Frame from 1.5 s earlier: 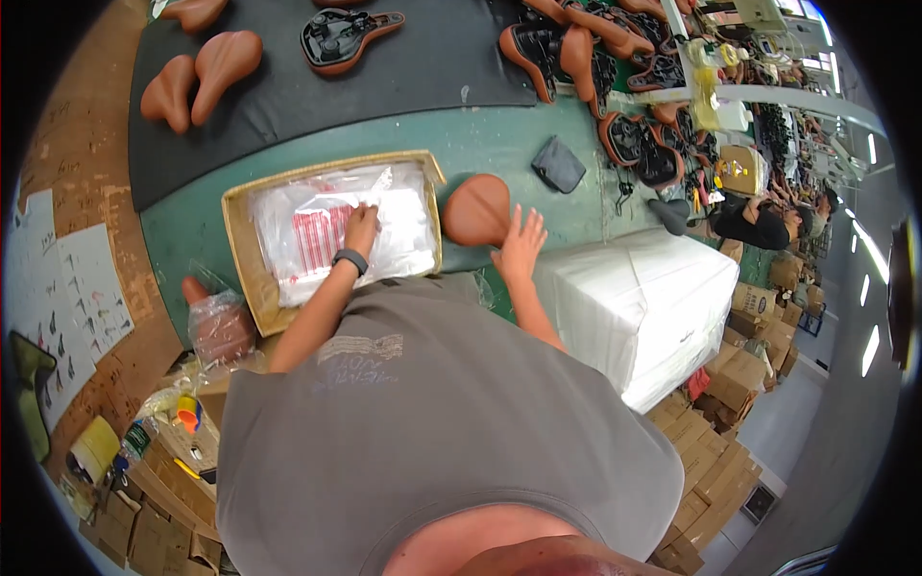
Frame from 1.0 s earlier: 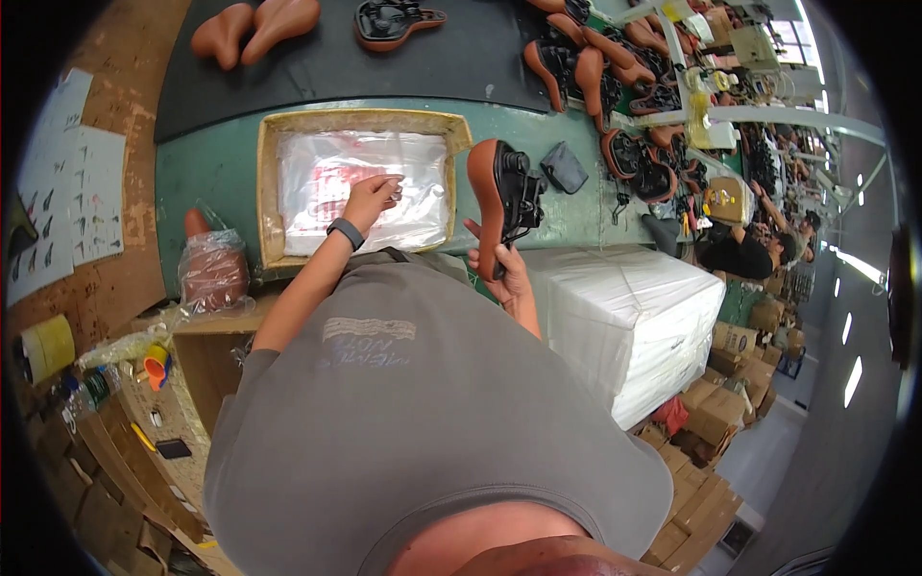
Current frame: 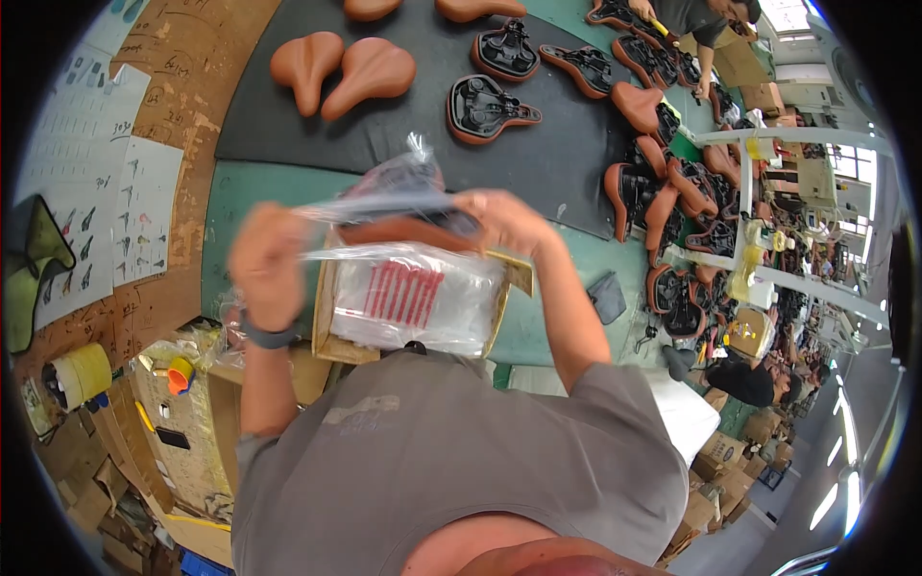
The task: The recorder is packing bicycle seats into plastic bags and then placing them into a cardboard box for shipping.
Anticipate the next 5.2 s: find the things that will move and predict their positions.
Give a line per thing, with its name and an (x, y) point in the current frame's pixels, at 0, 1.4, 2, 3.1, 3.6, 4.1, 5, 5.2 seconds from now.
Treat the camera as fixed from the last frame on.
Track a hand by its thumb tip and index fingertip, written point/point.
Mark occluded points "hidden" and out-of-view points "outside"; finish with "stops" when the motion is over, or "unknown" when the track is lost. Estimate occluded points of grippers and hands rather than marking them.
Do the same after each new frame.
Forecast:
brown bicycle seat: (406, 222) (278, 219) stops
brown bicycle seat: (487, 109) (531, 345) (461, 266) (218, 249) stops
brown bicycle seat: (504, 52) (504, 52) (504, 52) (499, 50) (544, 274) (587, 314) (478, 301) (516, 294)
clear plastic bag: (386, 204) (281, 210) stops
clear plastic bag: hidden (414, 276) (397, 299) (218, 246) stops
clear plastic bag: hidden hidden hidden hidden (404, 289) (411, 270) (406, 291) (405, 290)
left hand: (298, 225)/(305, 221) (456, 293)/(458, 301) (380, 307)/(383, 305) (290, 264)/(264, 250) (470, 312)/(464, 311) (471, 291)/(468, 290) (409, 309)/(418, 302) (333, 280)/(345, 277)
right hand: (467, 215)/(452, 191) (514, 379)/(545, 373) (458, 358)/(453, 329) (541, 43)/(518, 46) (550, 300)/(532, 298) (572, 295)/(565, 307) (476, 366)/(476, 336) (491, 379)/(488, 336)

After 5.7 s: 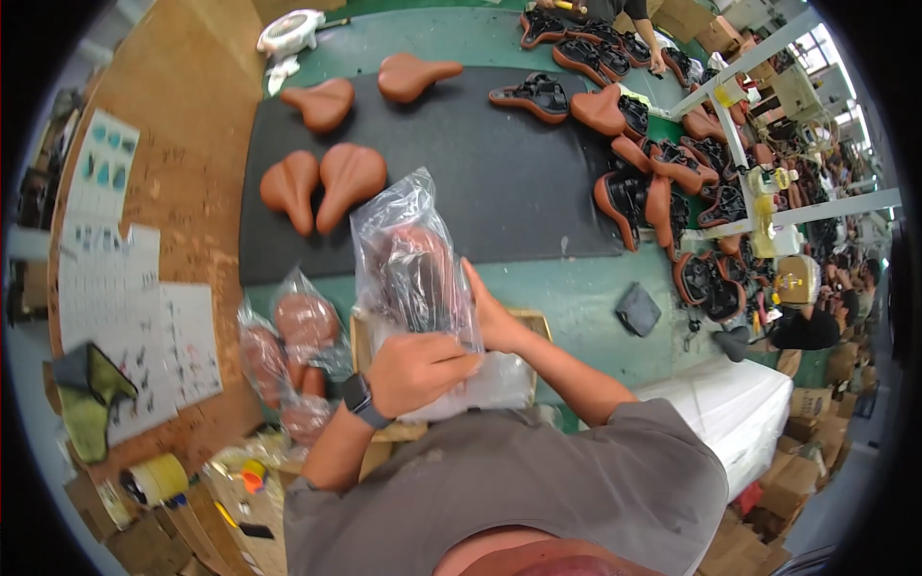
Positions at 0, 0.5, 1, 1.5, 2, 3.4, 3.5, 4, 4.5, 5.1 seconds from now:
brown bicycle seat: (418, 274) (265, 309) stops
brown bicycle seat: (533, 98) (540, 97) (549, 234) (605, 369) (601, 364) (455, 358) (419, 345) (243, 342) (251, 374) (251, 374)
brown bicycle seat: (349, 177) (349, 177) (349, 177) (349, 177) (349, 177) (349, 177) (349, 177) (350, 180) (533, 254) (600, 395)
clear plastic bag: (412, 259) (269, 318) (263, 300) stops
clear plastic bag: hidden hidden hidden (440, 339) (441, 342) (397, 402) (388, 373) (254, 361) (251, 374) (251, 374)
left hand: (465, 370)/(472, 363) (265, 354)/(267, 351) (490, 348)/(485, 347) (486, 347)/(487, 346) (503, 360)/(493, 354) (343, 428)/(350, 421) (356, 410)/(355, 397) (274, 424)/(265, 420) (476, 372)/(472, 370) (489, 347)/(488, 348)
right hand: (454, 316)/(468, 254) (527, 93)/(550, 73) (589, 231)/(562, 231) (569, 397)/(605, 395) (585, 407)/(623, 385) (490, 432)/(463, 387) (457, 391)/(432, 337) (321, 207)/(373, 176) (540, 297)/(564, 251) (595, 417)/(584, 412)

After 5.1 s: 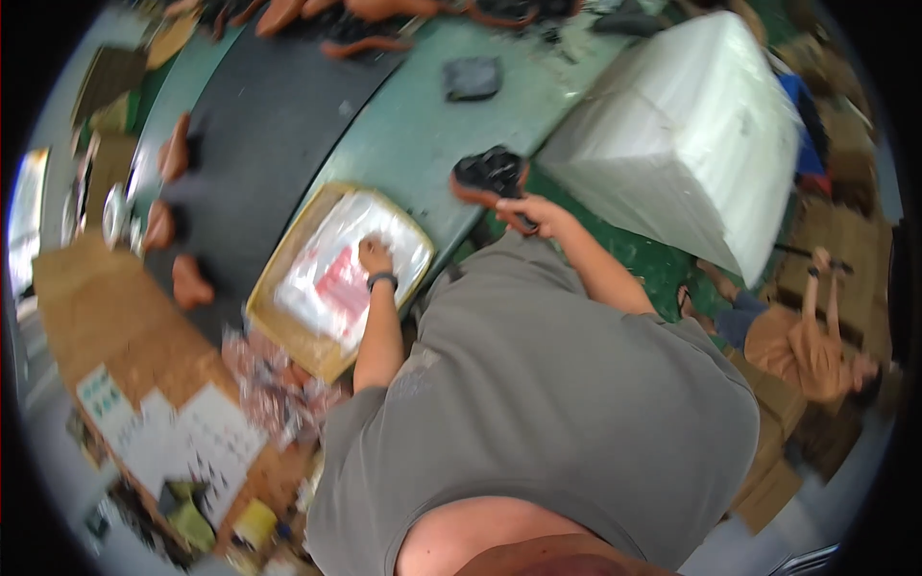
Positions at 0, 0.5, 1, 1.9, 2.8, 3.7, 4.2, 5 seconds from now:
brown bicycle seat: (490, 179) (354, 246) (292, 322) (282, 367) (269, 366) stops
brown bicycle seat: (190, 281) (190, 281) (190, 281) (212, 271) (468, 179) (461, 189) (357, 234) (226, 301)
clear plastic bag: (350, 266) (343, 300) (300, 325) (281, 369) (271, 371) stops
clear plastic bag: hidden hidden hidden hidden hidden (359, 262) (340, 292) (227, 306)
left hand: (378, 231)/(381, 232) (367, 284)/(371, 275) (314, 363)/(318, 358) (311, 378)/(303, 394) (478, 191)/(437, 146) (398, 226)/(395, 231) (356, 273)/(364, 266) (256, 361)/(257, 350)
right hand: (503, 202)/(501, 206) (402, 259)/(386, 250) (335, 310)/(296, 279) (234, 264)/(218, 234) (496, 222)/(508, 203) (476, 202)/(478, 207) (396, 261)/(385, 240) (266, 299)/(260, 263)

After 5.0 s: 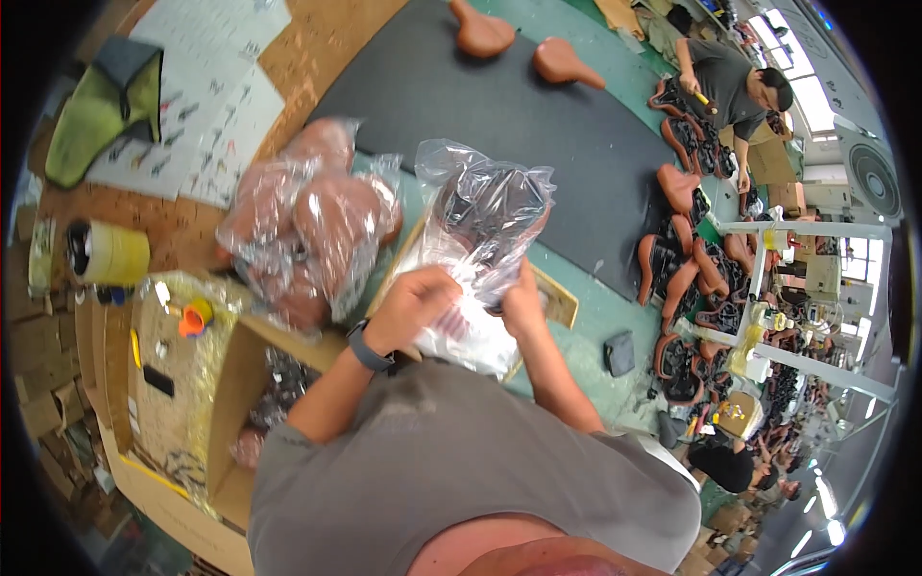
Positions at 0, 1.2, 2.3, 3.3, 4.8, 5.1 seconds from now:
brown bicycle seat: (481, 32) (466, 29) (506, 199) stops
brown bicycle seat: (563, 63) (566, 167) (566, 359) (538, 354) (540, 373) (556, 352)
clear plastic bag: hidden hidden (479, 297) (490, 289) (466, 289) (456, 295)
left hand: (456, 303)/(458, 293) (462, 31)/(444, 45) (538, 361)/(541, 348) (534, 359)/(532, 359) (490, 300)/(481, 306) (484, 312)/(485, 310)
right hand: (486, 268)/(507, 239) (568, 199)/(566, 164) (560, 371)/(548, 366) (544, 370)/(530, 375) (534, 387)/(524, 389) (534, 405)/(544, 380)

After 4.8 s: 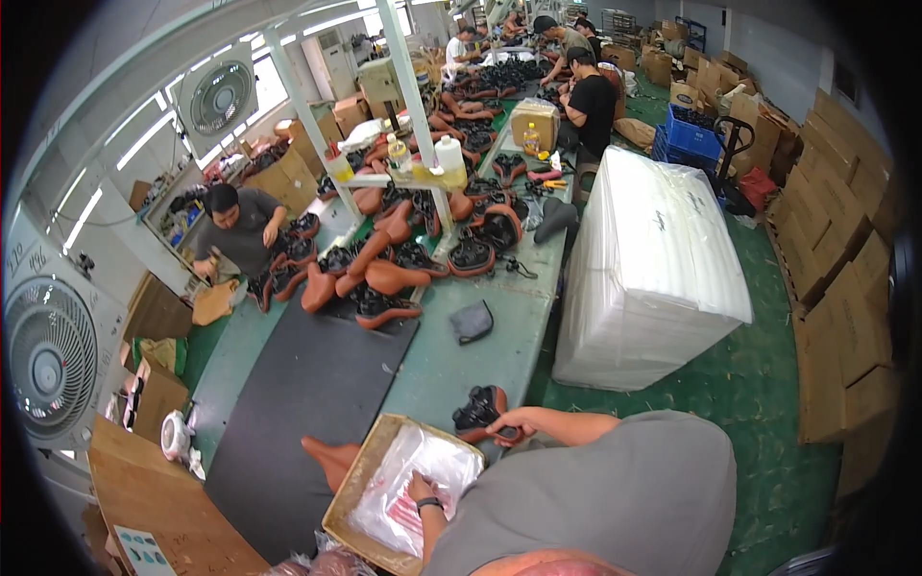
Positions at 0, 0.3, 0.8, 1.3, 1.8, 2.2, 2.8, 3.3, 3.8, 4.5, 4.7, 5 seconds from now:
brown bicycle seat: (333, 459) (333, 459) (333, 459) (333, 459) (348, 470) (414, 395) (466, 396) (387, 468) (357, 467) (301, 574) (297, 563) (297, 563)
brown bicycle seat: (486, 415) (434, 426) (399, 444) (369, 459) (310, 548) (316, 537) stops
brown bicycle seat: hidden hidden hidden hidden hidden hidden hidden (265, 414) (265, 414) (286, 371) (307, 376) (370, 380)
clear plastic bag: (418, 487) (411, 502) (409, 507) (359, 460) (317, 554) (315, 535) stops
clear plastic bag: hidden hidden hidden hidden hidden (431, 497) (430, 493) (413, 511) (354, 473) outside (298, 567) (298, 567)
left hand: (421, 470)/(428, 476) (415, 484)/(417, 482) (379, 539)/(379, 539) (343, 500)/(343, 495) (339, 567)/(339, 567) (419, 469)/(417, 472) (424, 469)/(433, 467) (398, 519)/(398, 513) (343, 497)/(342, 491) (281, 574)/outside (262, 480)/(257, 493) (254, 450)/(264, 464)
right hand: (486, 429)/(493, 435) (463, 457)/(448, 443) (420, 470)/(415, 472) (383, 469)/(370, 450) (315, 458)/(318, 428) (429, 405)/(439, 399) (503, 418)/(496, 412) (412, 483)/(404, 477) (386, 472)/(360, 447) (302, 361)/(305, 374) (334, 367)/(341, 374) (417, 383)/(424, 383)

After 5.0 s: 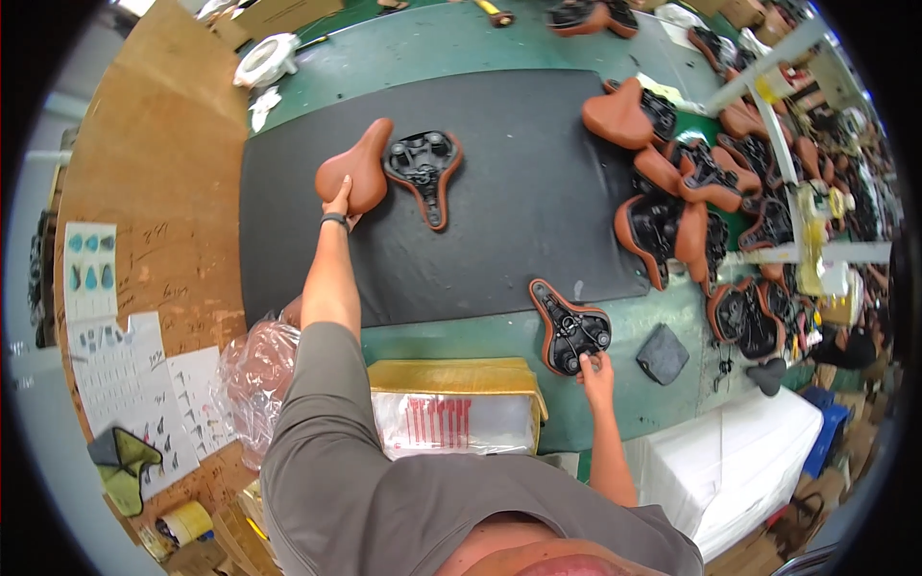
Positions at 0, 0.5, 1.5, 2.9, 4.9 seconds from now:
brown bicycle seat: (571, 330) (590, 379) hidden outside hidden
brown bicycle seat: (354, 173) (463, 357) outside outside (768, 425)
dark grey cloth: (661, 354) (661, 354) (661, 354) (661, 354) (835, 254)
left hand: (342, 178)/(338, 191) (450, 327)/(427, 280) (559, 547)/(561, 490) outside (826, 276)/(824, 256)
right hand: (583, 350)/(584, 349) (602, 370)/(622, 366) (588, 546)/(548, 545) outside/(598, 544) (840, 289)/(850, 274)

